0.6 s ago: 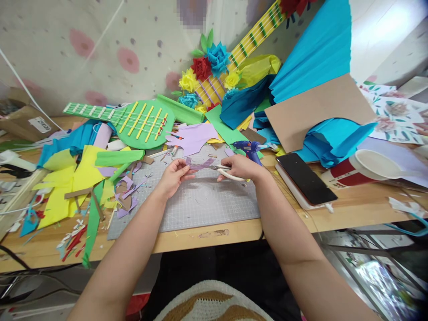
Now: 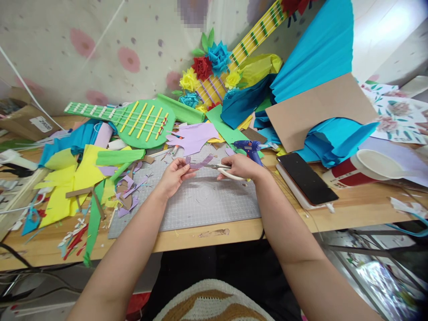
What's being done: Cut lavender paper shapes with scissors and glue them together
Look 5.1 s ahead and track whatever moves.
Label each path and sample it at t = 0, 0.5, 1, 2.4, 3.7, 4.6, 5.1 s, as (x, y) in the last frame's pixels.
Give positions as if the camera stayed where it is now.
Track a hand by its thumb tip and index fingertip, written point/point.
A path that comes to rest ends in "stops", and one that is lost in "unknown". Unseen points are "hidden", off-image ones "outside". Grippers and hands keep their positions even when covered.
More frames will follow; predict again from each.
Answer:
white-handled scissors: (223, 169) (225, 166) (219, 160) (214, 156) stops
blue hot glue gun: (251, 148) (251, 148) (251, 148) (251, 148) (250, 149) (225, 159) (219, 166)
curved lavender paper strip: (199, 164) (199, 163) (200, 167) (196, 173) (198, 170) (200, 173) (200, 176)
left hand: (191, 165)/(187, 164) (191, 165)/(186, 163) (191, 165)/(185, 162) (189, 159)/(186, 164) (192, 160)/(194, 159) (195, 165)/(195, 163) (195, 167)/(196, 167)
right hand: (217, 178)/(228, 173) (217, 174)/(227, 170) (223, 166)/(225, 161) (203, 170)/(208, 172) (249, 163)/(262, 159) (220, 167)/(220, 162) (216, 176)/(219, 169)

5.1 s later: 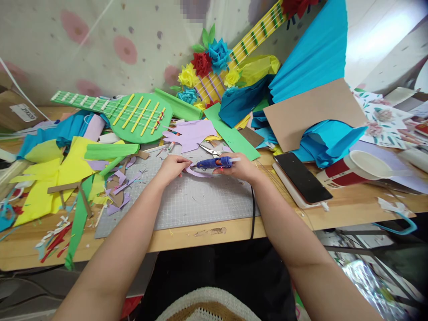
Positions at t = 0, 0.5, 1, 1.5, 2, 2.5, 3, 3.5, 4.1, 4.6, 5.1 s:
blue hot glue gun: (217, 163) (217, 163) (217, 163) (217, 163) (215, 163) (214, 164) (214, 163) (221, 160) (242, 144) stops
left hand: (191, 164)/(193, 164) (191, 164)/(192, 165) (190, 164)/(192, 164) (190, 163)/(192, 164) (191, 163)/(192, 164) (191, 164)/(192, 164) (192, 164)/(193, 164) (192, 163)/(193, 162) (196, 163)/(195, 161) (193, 160)/(192, 156) (195, 158)/(191, 155)
right hand: (213, 173)/(217, 167) (212, 173)/(216, 167) (213, 171)/(217, 166) (213, 172)/(217, 166) (212, 172)/(215, 166) (210, 173)/(214, 167) (211, 172)/(214, 166) (218, 168)/(220, 162) (233, 151)/(240, 152) (235, 151)/(239, 148) unknown

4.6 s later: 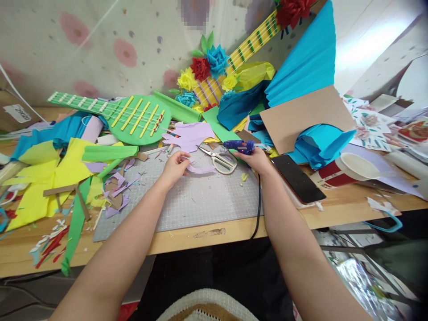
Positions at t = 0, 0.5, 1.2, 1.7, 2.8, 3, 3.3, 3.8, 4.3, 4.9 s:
curved lavender paper strip: (198, 170) (200, 169) (206, 183) (207, 182) (199, 167) (198, 166) (198, 167) (196, 160) stops
left hand: (192, 162)/(191, 158) (194, 160)/(190, 157) (204, 167)/(202, 163) (205, 168)/(201, 164) (194, 160)/(193, 159) (192, 160)/(192, 158) (198, 170)/(200, 165) (172, 161)/(168, 164) (132, 157)/(131, 156) (139, 143)/(139, 143)

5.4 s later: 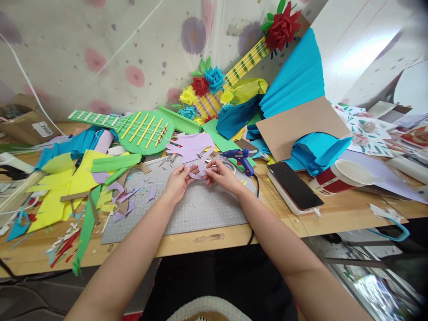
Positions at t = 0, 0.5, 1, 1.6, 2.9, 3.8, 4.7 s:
curved lavender paper strip: (200, 169) (211, 180) (207, 182) (203, 184) (199, 172) stops
curved lavender paper cutout: (191, 171) (199, 179) (200, 179) (201, 182) (197, 172) stops
left hand: (190, 168)/(192, 166) (193, 166)/(203, 170) (204, 177)/(206, 171) (199, 170)/(202, 168) (190, 164)/(191, 163) (191, 165)/(198, 169) (195, 167)/(201, 173)
right hand: (206, 171)/(209, 169) (211, 171)/(210, 169) (207, 178)/(204, 170) (205, 180)/(204, 172) (205, 176)/(208, 172) (214, 168)/(211, 170) (209, 168)/(211, 168)

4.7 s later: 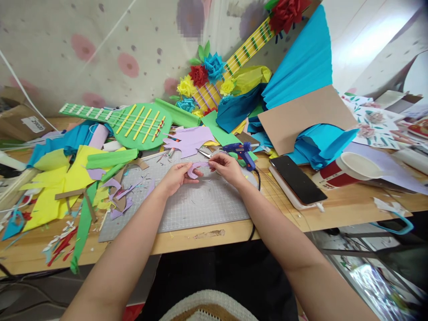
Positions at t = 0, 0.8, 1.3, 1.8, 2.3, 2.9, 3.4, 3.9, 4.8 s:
white-handled scissors: (211, 156) (211, 156) (211, 156) (211, 156) (211, 156) (214, 157) (212, 165) (212, 170) (211, 172)
curved lavender paper strip: (197, 165) (197, 163) (199, 162) (198, 162) (194, 165) (185, 162) (185, 160) (184, 161) (181, 163)
curved lavender paper cutout: (195, 166) (196, 164) (197, 162) (196, 162) (194, 165) (185, 162) (185, 160) (184, 161) (181, 163)
left hand: (193, 162)/(199, 168) (196, 164)/(200, 168) (198, 168)/(198, 167) (196, 167)/(195, 163) (196, 165)/(192, 164) (186, 162)/(183, 159) (184, 162)/(181, 159) (185, 163)/(182, 160) (187, 165)/(183, 162)
right hand: (208, 163)/(210, 163) (207, 164)/(208, 163) (208, 164)/(209, 162) (208, 164)/(210, 163) (206, 165)/(209, 161) (221, 164)/(220, 162) (209, 182)/(215, 169) (207, 184)/(214, 174) (212, 178)/(222, 177)

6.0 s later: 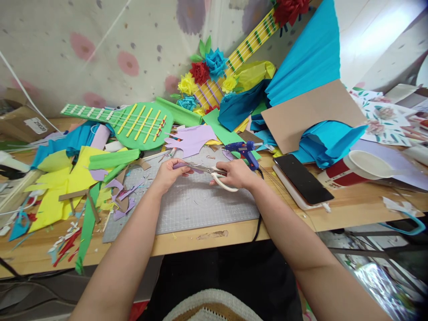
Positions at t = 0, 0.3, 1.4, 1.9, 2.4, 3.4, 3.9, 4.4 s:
white-handled scissors: (213, 173) (214, 172) (222, 156) (222, 158) (221, 158) (221, 157) (219, 162) (217, 159)
curved lavender paper strip: (185, 165) (187, 166) (199, 165) (198, 166) (197, 165) (198, 164) (198, 165) (203, 168)
curved lavender paper cutout: (185, 165) (187, 166) (198, 165) (197, 166) (196, 165) (197, 164) (197, 165) (202, 168)
left hand: (192, 168)/(188, 167) (192, 167)/(188, 166) (193, 168)/(191, 168) (193, 172)/(191, 167) (192, 170)/(191, 168) (192, 168)/(191, 166) (192, 167)/(189, 166) (199, 166)/(199, 170)
right hand: (212, 180)/(223, 177) (213, 177)/(225, 176) (210, 169)/(217, 164) (212, 170)/(218, 163) (210, 169)/(218, 164) (211, 168)/(217, 165) (210, 173)/(217, 166) (208, 173)/(215, 166)

